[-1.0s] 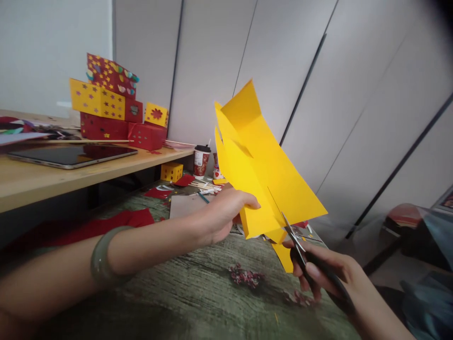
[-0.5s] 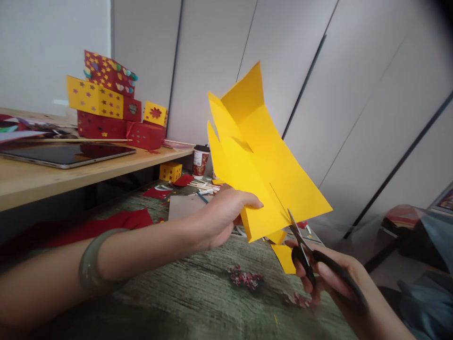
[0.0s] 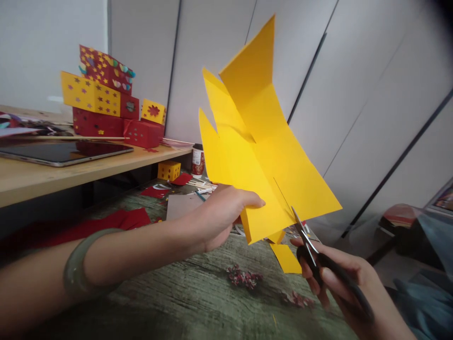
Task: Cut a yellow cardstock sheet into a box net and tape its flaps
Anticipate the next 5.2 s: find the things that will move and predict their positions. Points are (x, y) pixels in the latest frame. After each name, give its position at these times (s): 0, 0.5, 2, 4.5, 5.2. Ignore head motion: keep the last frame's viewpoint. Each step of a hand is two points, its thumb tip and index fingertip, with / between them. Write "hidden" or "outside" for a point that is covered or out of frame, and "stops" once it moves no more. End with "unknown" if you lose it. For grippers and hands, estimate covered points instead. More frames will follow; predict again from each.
large yellow cardstock sheet: (258, 156) (255, 143) (264, 146) (276, 162) hidden
black-handled scissors: (311, 253) (316, 253) (318, 251) (321, 256) (321, 254)
left hand: (268, 204)/(268, 188) (271, 201)/(272, 188) (278, 207)/(289, 200) (287, 225)/(304, 251) unknown
right hand: (312, 267)/(292, 241) (316, 271)/(295, 245) (312, 267)/(294, 244) (306, 261)/(305, 273) (306, 260)/(308, 277)

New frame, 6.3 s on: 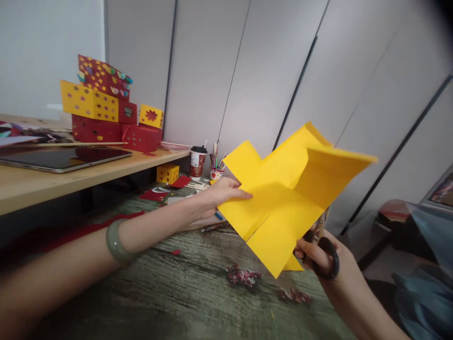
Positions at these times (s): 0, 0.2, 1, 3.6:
large yellow cardstock sheet: (285, 194) (304, 194) (286, 197) (311, 191)
black-handled scissors: (319, 241) (327, 242) (305, 249) (306, 283)
left hand: (254, 195)/(258, 191) (252, 185)/(265, 189) (256, 206)/(252, 197) (259, 219)/(258, 207)
right hand: (295, 239)/(302, 239) (304, 237)/(310, 236) (286, 246)/(290, 250) (321, 313)/(288, 286)

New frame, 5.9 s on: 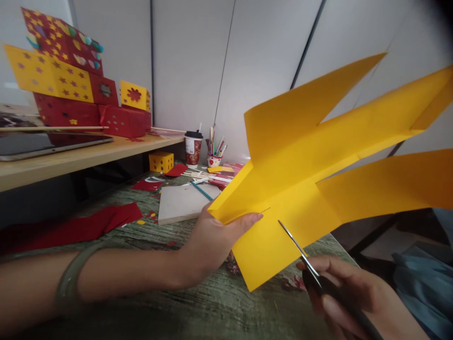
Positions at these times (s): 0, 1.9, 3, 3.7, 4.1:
large yellow cardstock sheet: (315, 175) (320, 181) (327, 191) (331, 182) (327, 178)
black-handled scissors: (315, 276) (322, 271) (311, 267) (317, 269) (316, 266)
square yellow cardstock offcut: hidden (273, 265) (207, 307) stops
left hand: (263, 215)/(262, 201) (271, 218)/(271, 203) (257, 207)/(258, 211) (261, 212)/(259, 242) (262, 214)/(262, 242)
right hand: (308, 297)/(293, 274) (318, 281)/(309, 292) (314, 278)/(320, 287) (337, 296)/(339, 293) (322, 295)/(334, 289)

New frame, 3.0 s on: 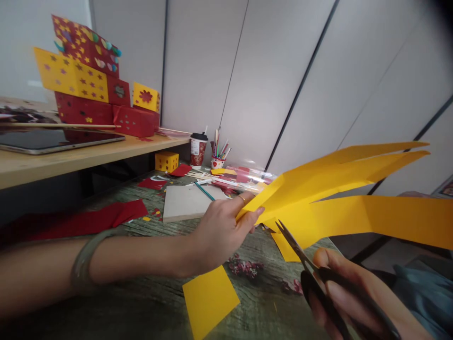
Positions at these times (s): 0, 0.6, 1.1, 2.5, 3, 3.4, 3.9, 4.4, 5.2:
large yellow cardstock sheet: (329, 196) (333, 188) (330, 185) (310, 175) (314, 177) (311, 164) (341, 210) (335, 212) (285, 169)
black-handled scissors: (311, 270) (318, 271) (316, 270) hidden hidden hidden (301, 271) (310, 274) (298, 254)
left hand: (262, 209)/(261, 213) (265, 214)/(262, 243) (266, 216)/(265, 243) (258, 220)/(260, 243) (259, 224)/(264, 243) (255, 213)/(260, 236) (275, 248)/(280, 277) (280, 252)/(289, 236) (260, 213)/(258, 209)
right hand: (315, 280)/(320, 290) (336, 297)/(338, 296) (321, 297)/(333, 293) unknown

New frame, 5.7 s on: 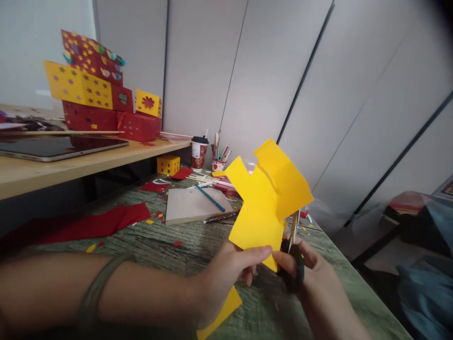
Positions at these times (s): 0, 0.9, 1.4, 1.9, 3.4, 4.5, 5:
large yellow cardstock sheet: (268, 200) (214, 186) (219, 191) (218, 194) (300, 191) (271, 175) (270, 175)
black-handled scissors: (292, 250) (309, 249) (303, 248) (303, 248) (356, 248) (296, 245) (294, 255)
left hand: (270, 246)/(269, 247) (255, 210)/(246, 235) (256, 216)/(253, 242) (254, 218)/(248, 254) (249, 216)/(260, 206) (250, 186)/(256, 182) (250, 185)/(256, 189)
right hand: (270, 251)/(278, 238) (301, 251)/(295, 246) (290, 257)/(292, 265) (290, 257)/(294, 263) (325, 226)/(330, 223) (293, 246)/(282, 240) (302, 274)/(290, 289)

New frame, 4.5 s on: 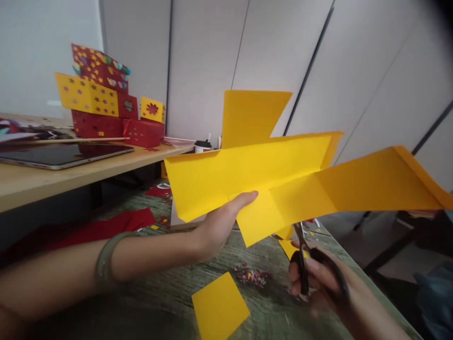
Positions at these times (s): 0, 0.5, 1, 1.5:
black-handled scissors: (304, 253) (304, 264) (307, 263) (310, 261)
right hand: (302, 254)/(290, 247) (314, 286)/(301, 301) unknown

